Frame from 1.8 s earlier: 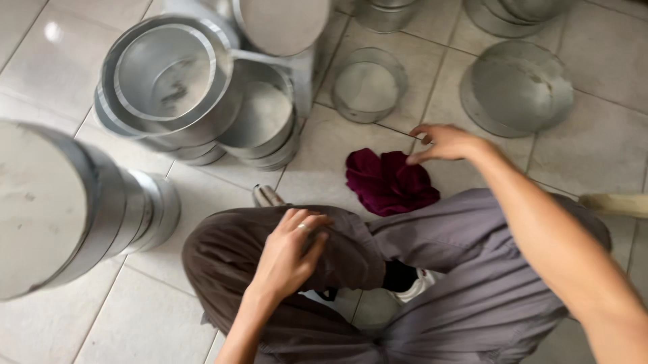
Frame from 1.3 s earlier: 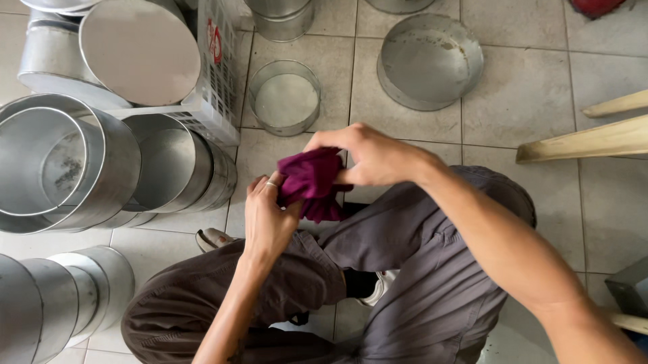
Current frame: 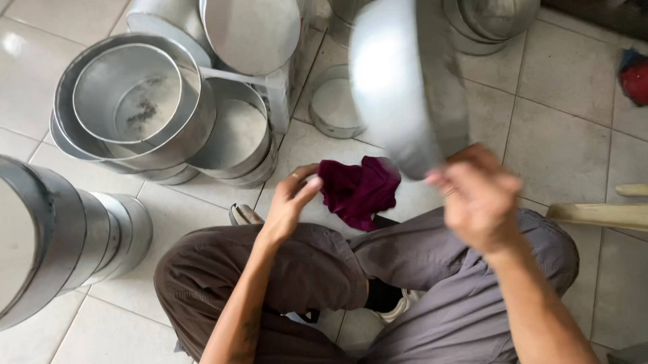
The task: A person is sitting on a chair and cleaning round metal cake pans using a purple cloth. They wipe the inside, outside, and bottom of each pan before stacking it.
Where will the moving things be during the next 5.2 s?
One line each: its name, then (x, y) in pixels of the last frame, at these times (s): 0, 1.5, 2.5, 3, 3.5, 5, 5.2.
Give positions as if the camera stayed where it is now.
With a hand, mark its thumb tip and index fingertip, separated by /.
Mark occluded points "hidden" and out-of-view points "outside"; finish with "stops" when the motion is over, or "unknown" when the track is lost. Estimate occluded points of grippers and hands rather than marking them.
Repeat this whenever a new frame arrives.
purple cloth: (359, 189) (338, 219) (327, 236) (468, 128) (448, 163) (411, 108) (399, 110)
round metal cake pan with stained base: (410, 86) (320, 233) (319, 233) (326, 232) (375, 193) (303, 176) (305, 175)
left hand: (315, 185)/(325, 173) (264, 280)/(236, 231) (259, 270)/(237, 223) (240, 267)/(250, 233) (342, 229)/(319, 197) (278, 186)/(286, 169) (285, 185)/(295, 169)
right hand: (442, 170)/(439, 185) (329, 268)/(309, 219) (329, 263)/(308, 241) (479, 132)/(434, 117) (423, 174)/(449, 177) (395, 79)/(393, 72) (376, 76)/(377, 66)

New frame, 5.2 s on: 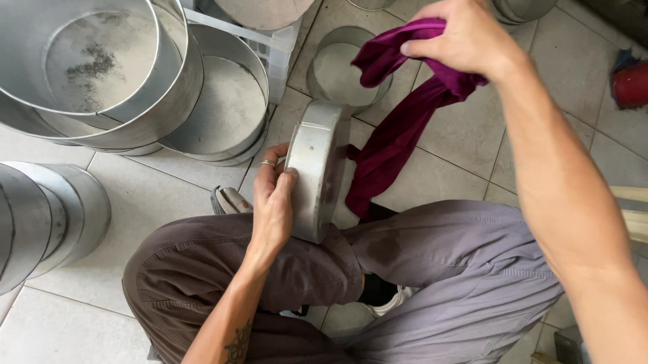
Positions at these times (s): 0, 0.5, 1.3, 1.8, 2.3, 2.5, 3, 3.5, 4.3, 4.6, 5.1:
purple cloth: (417, 96) (441, 78) (362, 146) (382, 127) (384, 131) (406, 147) (392, 154) (378, 155) (412, 118) (406, 143) (414, 146)
round metal cake pan with stained base: (318, 170) (317, 169) (325, 180) (343, 175) (344, 181) (355, 183) (343, 174) (336, 166) (354, 176) (343, 188) (342, 183)
left hand: (290, 177)/(299, 157) (292, 175)/(301, 155) (308, 184)/(326, 164) (316, 195)/(332, 183) (313, 198)/(324, 200) (327, 197)/(336, 198) (323, 191)/(339, 181) (307, 197)/(323, 195) (319, 203)/(326, 219) (324, 170)/(336, 185) (309, 206)/(318, 221)
right hand: (405, 55)/(406, 41) (441, 22)/(450, 4) (329, 178)/(321, 168) (365, 142)/(356, 135) (374, 127)/(369, 134) (393, 150)/(380, 159) (377, 162)/(372, 157) (341, 250)/(307, 200) (402, 128)/(385, 118) (363, 207)/(338, 174) (373, 200)/(342, 179)

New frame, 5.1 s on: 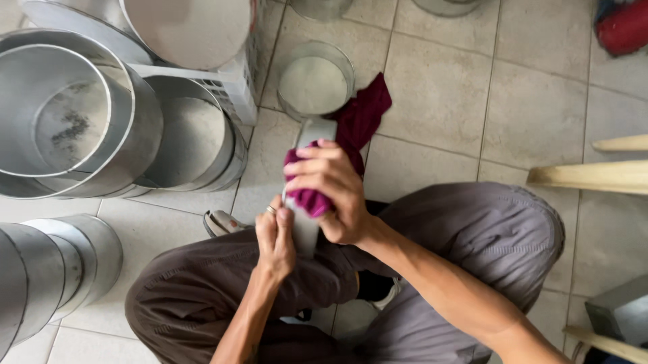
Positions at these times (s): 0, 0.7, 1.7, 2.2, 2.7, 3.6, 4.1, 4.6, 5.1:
purple cloth: (346, 142) (363, 148) (371, 139) (362, 160) (344, 189) (361, 148) (374, 148) (362, 167) (361, 161)
round metal cake pan with stained base: (311, 187) (306, 189) (306, 202) (291, 201) (275, 207) (282, 216) (294, 210) (213, 160) (200, 144)
left hand: (282, 215)/(296, 226) (283, 183)/(293, 185) (279, 225)/(278, 253) (230, 241)/(242, 245) (214, 251)/(229, 252) (224, 268)/(220, 249) (235, 268)/(239, 260) (146, 278)/(153, 241) (172, 293)/(164, 235)
right hand: (313, 199)/(290, 185) (307, 226)/(285, 198) (325, 178)/(305, 164) (280, 258)/(265, 231) (268, 286)/(247, 271) (307, 143)/(288, 135) (299, 187)/(273, 180) (330, 260)/(298, 231) (339, 196)/(337, 151)

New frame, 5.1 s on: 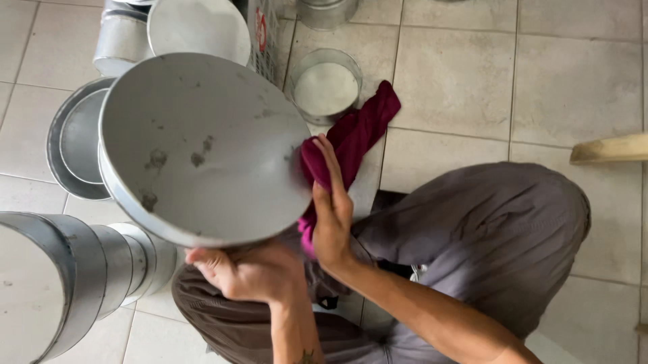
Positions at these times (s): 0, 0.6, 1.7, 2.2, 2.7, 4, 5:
purple cloth: (342, 152) (347, 151) (355, 153) (357, 167) (374, 148) (362, 162) (361, 163)
round metal cake pan with stained base: (206, 150) (233, 129) (306, 209) (310, 221) (276, 199) (216, 169) (250, 173)
left hand: (187, 266)/(184, 223) (232, 271)/(222, 240) (267, 242)/(279, 254) (262, 250)/(265, 281) (231, 258)/(235, 256) (208, 254)/(207, 217) (284, 245)/(278, 218)
right hand: (321, 183)/(322, 145) (336, 157)/(322, 157) (308, 177)/(278, 162) (325, 131)/(314, 148) (346, 131)/(333, 139) (330, 168)/(323, 187) (364, 142)/(367, 178)

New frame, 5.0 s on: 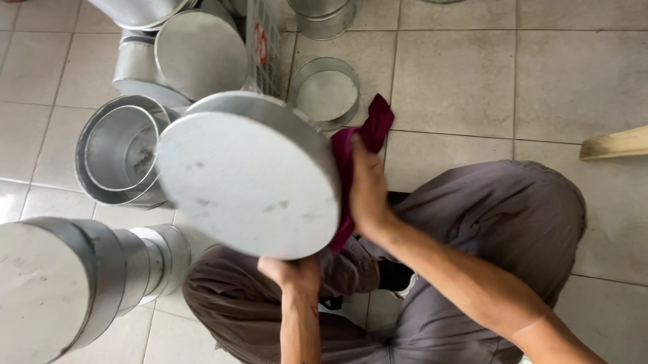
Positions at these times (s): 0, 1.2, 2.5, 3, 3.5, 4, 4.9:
purple cloth: (349, 162) (282, 221) (341, 214) (333, 216) (336, 232) (354, 178) (283, 170)
round metal cake pan with stained base: (249, 175) (306, 210) (290, 207) (288, 204) (289, 205) (286, 201) (325, 226)
left hand: (285, 243)/(280, 218) (252, 233)/(247, 194) (246, 227)/(238, 198) (246, 228)/(235, 200) (267, 230)/(244, 201) (254, 228)/(237, 200) (267, 219)/(264, 191)
right hand: (351, 142)/(356, 176) (262, 210)/(250, 184) (344, 243)/(330, 246) (309, 268)/(284, 264) (307, 259)/(308, 265) (379, 193)/(368, 187) (304, 189)/(285, 188)

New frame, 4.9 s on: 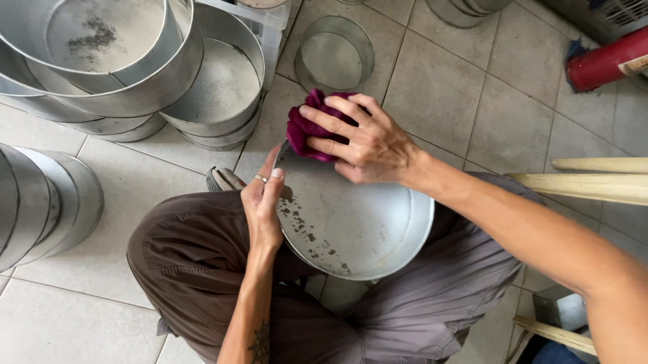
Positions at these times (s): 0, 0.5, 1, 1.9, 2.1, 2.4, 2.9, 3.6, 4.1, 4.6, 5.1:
purple cloth: (316, 126) (340, 125) (339, 138) (364, 117) (371, 108) (385, 131) (378, 143) (383, 152) (377, 135) (351, 172) (376, 144)
round metal cake pan with stained base: (352, 200) (341, 204) (348, 214) (338, 194) (348, 181) (338, 134) (359, 78) (370, 102) (336, 114) (322, 79) (348, 119)
left hand: (285, 178)/(280, 144) (283, 194)/(279, 160) (301, 205)/(294, 165) (354, 168)/(316, 97) (344, 161)/(351, 99) (345, 180)/(339, 99) (348, 155)/(272, 88) (355, 180)/(315, 146) (306, 219)/(254, 176) (280, 163)/(225, 134) (327, 203)/(247, 170)
right hand: (334, 155)/(313, 147) (352, 131)/(343, 127) (314, 142)/(320, 144) (365, 113)/(373, 101) (362, 103)/(378, 97) (359, 109)/(372, 109) (368, 135)/(391, 128) (332, 142)/(343, 133) (371, 102)/(389, 78) (347, 176)/(351, 156) (356, 173)/(346, 164)

